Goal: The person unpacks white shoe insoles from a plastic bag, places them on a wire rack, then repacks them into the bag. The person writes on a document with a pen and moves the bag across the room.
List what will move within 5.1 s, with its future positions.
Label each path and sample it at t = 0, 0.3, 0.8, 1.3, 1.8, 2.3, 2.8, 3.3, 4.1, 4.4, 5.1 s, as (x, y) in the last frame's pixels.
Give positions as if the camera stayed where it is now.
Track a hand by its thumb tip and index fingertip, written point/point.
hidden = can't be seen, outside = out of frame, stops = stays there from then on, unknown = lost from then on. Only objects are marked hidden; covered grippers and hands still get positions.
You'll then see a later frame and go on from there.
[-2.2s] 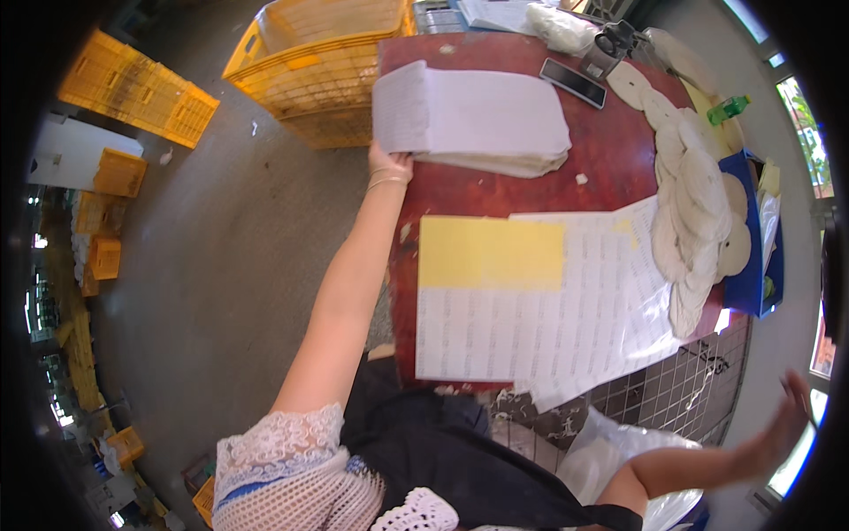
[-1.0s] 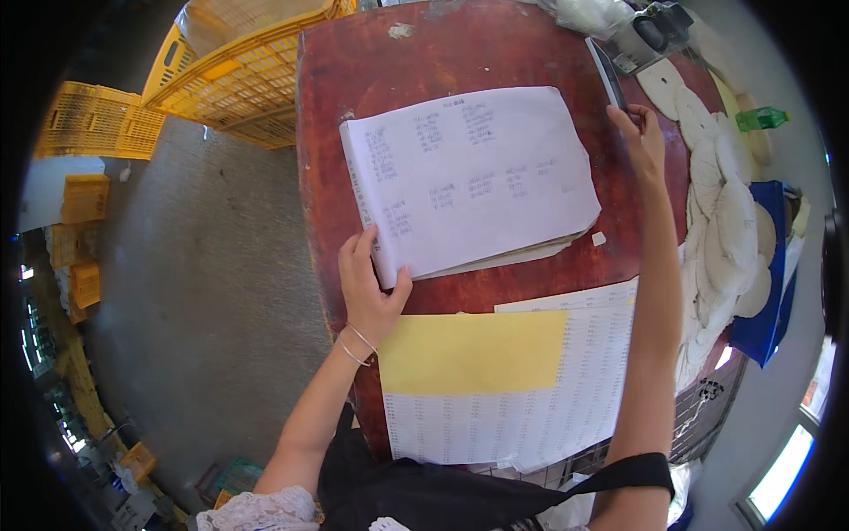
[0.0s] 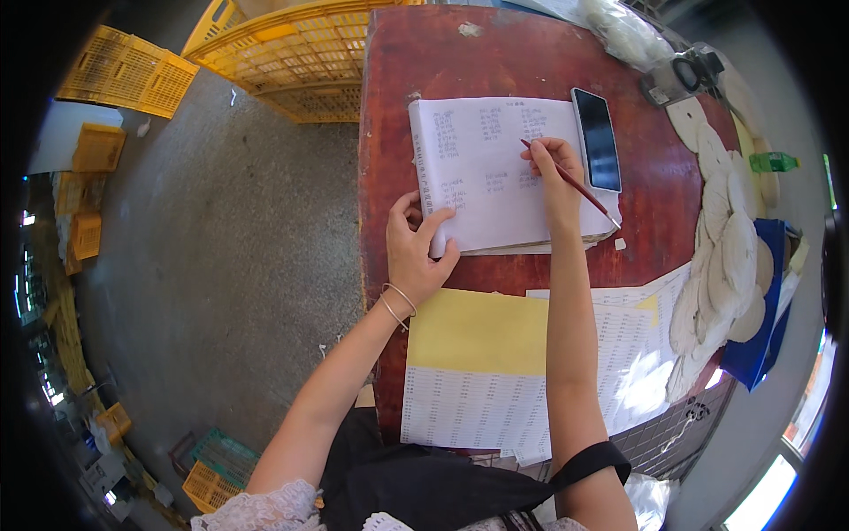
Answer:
red pen: (570, 182) (617, 232) (636, 227) (629, 191) (631, 190) (638, 204) (634, 195) (632, 357) (619, 323) (619, 323) (617, 334)
left hand: (447, 241)/(447, 214) (452, 243)/(448, 216) (447, 239)/(442, 214) (446, 240)/(443, 216) (445, 239)/(443, 215) (446, 239)/(442, 215) (444, 238)/(442, 215) (433, 218)/(400, 182) (555, 310)/(569, 291) (558, 303)/(560, 289) (564, 307)/(560, 291)
right hand: (537, 147)/(532, 146) (599, 188)/(595, 184) (614, 182)/(609, 184) (593, 167)/(592, 189) (594, 167)/(594, 190) (607, 171)/(601, 191) (598, 166)/(597, 188) (618, 319)/(613, 330) (600, 299)/(594, 315) (599, 301)/(595, 317) (598, 307)/(594, 322)

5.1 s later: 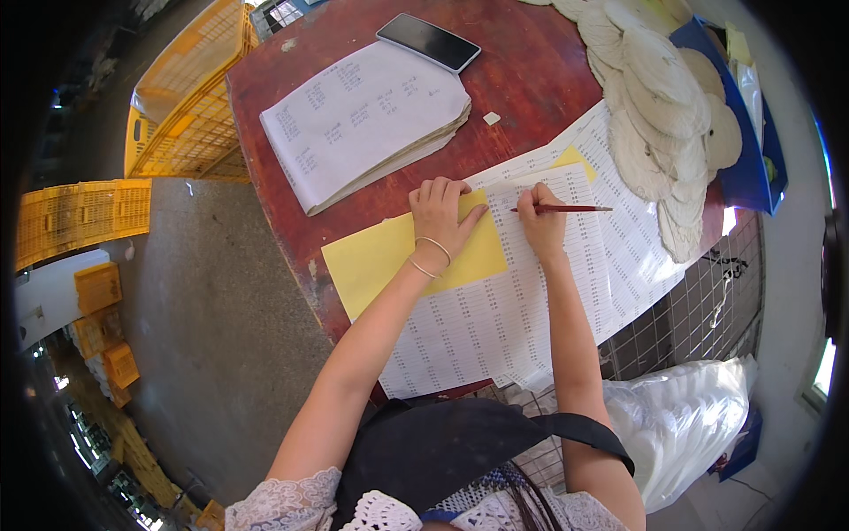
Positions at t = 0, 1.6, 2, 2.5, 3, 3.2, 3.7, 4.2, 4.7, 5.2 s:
red pen: (561, 208) (561, 214) (561, 221) (562, 221) (571, 227) (567, 221) (585, 221) (460, 198) (544, 287) hidden
small white label strip: hidden hidden hidden hidden hidden hidden hidden hidden (530, 279) (527, 414)
left hand: (481, 208)/(465, 194) (481, 206)/(465, 194) (481, 206)/(465, 193) (480, 203)/(464, 194) (478, 203)/(464, 193) (479, 203)/(465, 194) (477, 198)/(468, 194) (466, 210)/(480, 203) (539, 290)/(538, 269) (518, 415)/(527, 397)
right hand: (522, 191)/(529, 209) (523, 198)/(531, 215) (519, 205)/(527, 222) (522, 204)/(529, 220) (529, 206)/(535, 222) (527, 204)/(535, 221) (545, 198)/(548, 215) (482, 215)/(493, 214) (539, 282)/(536, 273) unknown

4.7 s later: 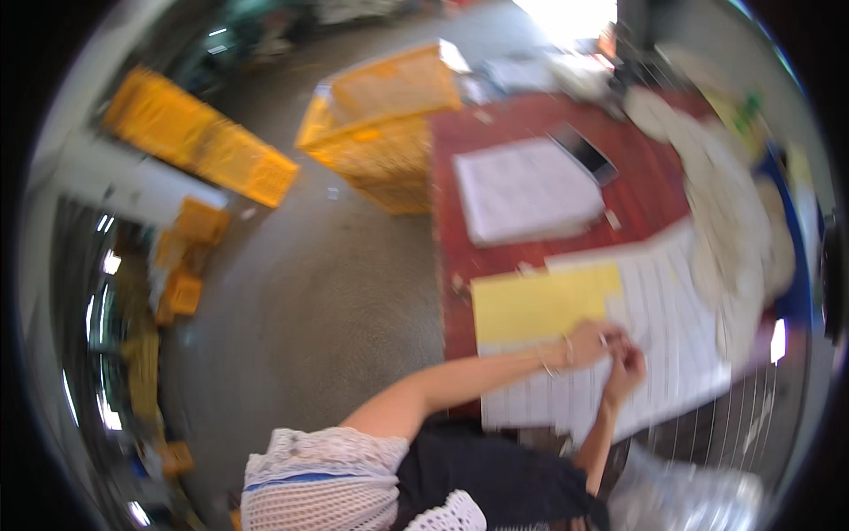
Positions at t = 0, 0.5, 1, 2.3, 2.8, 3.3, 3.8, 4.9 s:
small white label strip: (612, 341) (572, 458) (574, 527) outside (688, 517) hidden hidden hidden
clear plastic bag of white insoles: (683, 498) (683, 498) (683, 498) (725, 522) (728, 527) (719, 528) (691, 481) (314, 189)
left hand: (616, 349)/(619, 336) (566, 454)/(578, 444) (571, 526)/(579, 524) outside (686, 517)/(696, 506) (677, 520)/(688, 485) (498, 496)/(500, 489) (289, 250)/(297, 245)

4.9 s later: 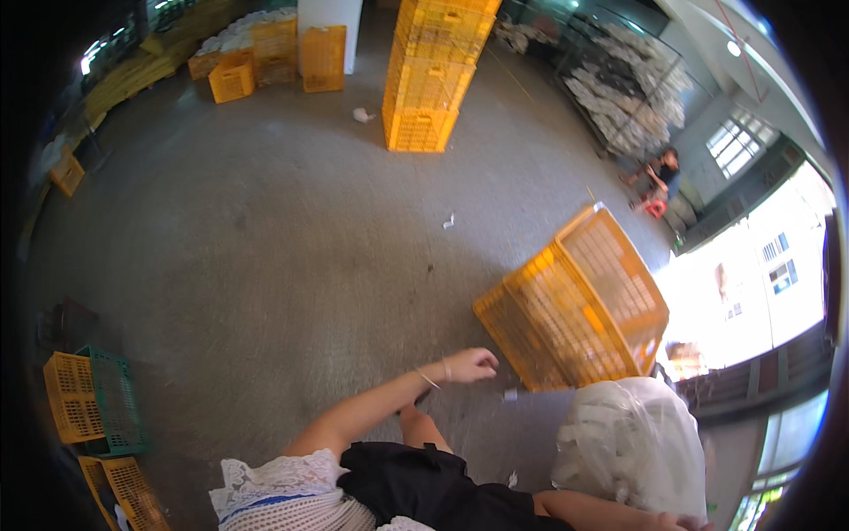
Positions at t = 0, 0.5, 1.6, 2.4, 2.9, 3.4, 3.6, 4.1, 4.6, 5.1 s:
clear plastic bag of white insoles: (630, 451) (571, 181) (534, 98) (526, 70) (519, 58) (521, 49) (523, 44) (540, 35) stops
left hand: (489, 370)/(491, 364) (480, 147)/(495, 164) (508, 77)/(507, 85) (511, 52)/(510, 60) (513, 41)/(509, 46) (515, 38)/(515, 42) (520, 34)/(520, 38) (534, 38)/(531, 41) (543, 71)/(543, 73) (539, 62)/(537, 65)
right hand: (709, 521)/(709, 522) (655, 160)/(655, 162) (564, 79)/(567, 80) (548, 55)/(551, 55) (542, 46)/(544, 47) (534, 33)/(535, 33) (541, 27)/(541, 27) (531, 22)/(530, 22) (530, 41)/(529, 42) (532, 50)/(530, 51)

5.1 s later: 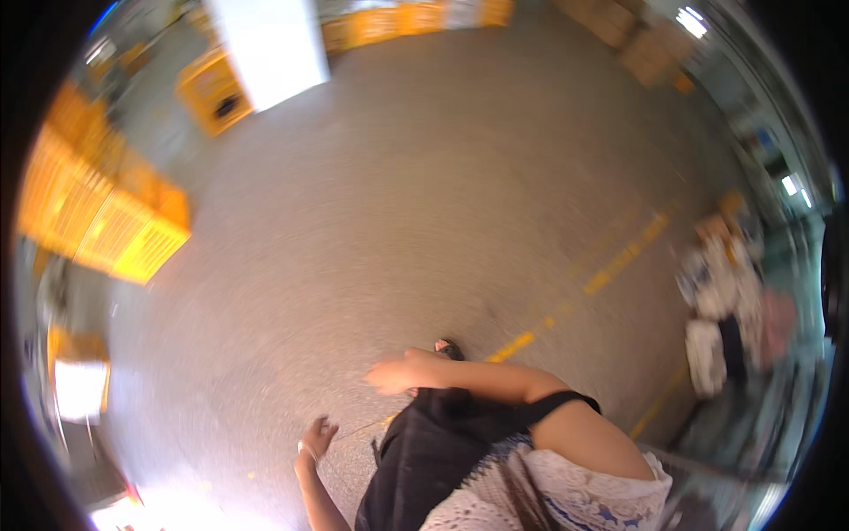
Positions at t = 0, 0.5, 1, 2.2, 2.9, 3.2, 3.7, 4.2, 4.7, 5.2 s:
left hand: (337, 426)/(323, 417) (282, 429)/(283, 438) (216, 366)/(225, 372) (94, 334)/(96, 337) (62, 320)/(64, 323) (48, 314)/(48, 316) (45, 340)/(45, 347) (44, 353)/(45, 360) (47, 367)/(49, 371) (47, 356)/(48, 360)
right hand: (386, 390)/(386, 383) (259, 272)/(263, 265) (185, 233)/(188, 231) (97, 238)/(99, 239) (55, 284)/(56, 285) (58, 273)/(60, 272) (52, 277)/(53, 277) (42, 349)/(43, 350) (45, 359)/(46, 358) (43, 345)/(44, 345)

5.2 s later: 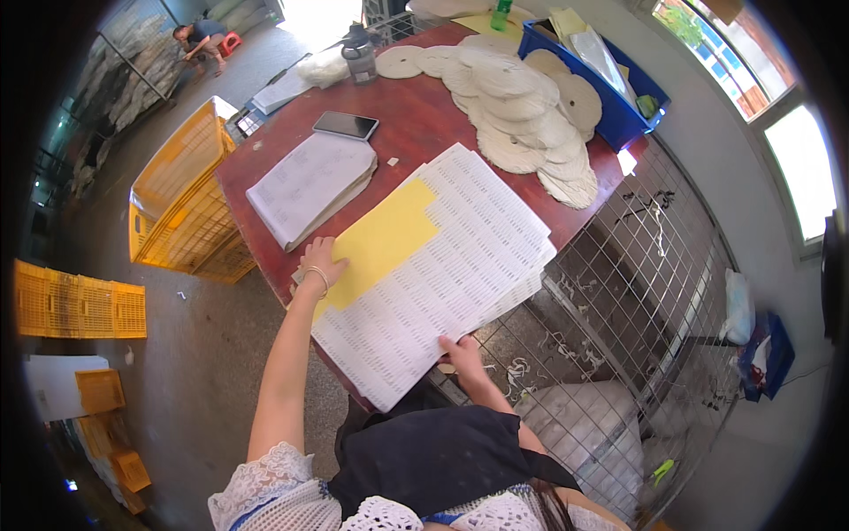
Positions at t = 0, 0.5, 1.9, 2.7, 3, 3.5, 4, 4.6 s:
stack of white and yellow label sheets: (418, 272) (395, 270) (362, 274) (384, 261) stops
left hand: (348, 261)/(333, 239) (307, 349)/(307, 351) (296, 352)/(291, 341) (340, 322)/(338, 315) (343, 322)/(346, 319) (338, 325)/(339, 320) (336, 333)/(338, 327) (333, 337)/(335, 331)
right hand: (440, 333)/(436, 333) (489, 184)/(500, 185) (477, 268)/(474, 248) (447, 181)/(455, 163) (435, 333)/(387, 316) (376, 420)/(355, 421) (408, 173)/(418, 180) (406, 178)/(417, 187)

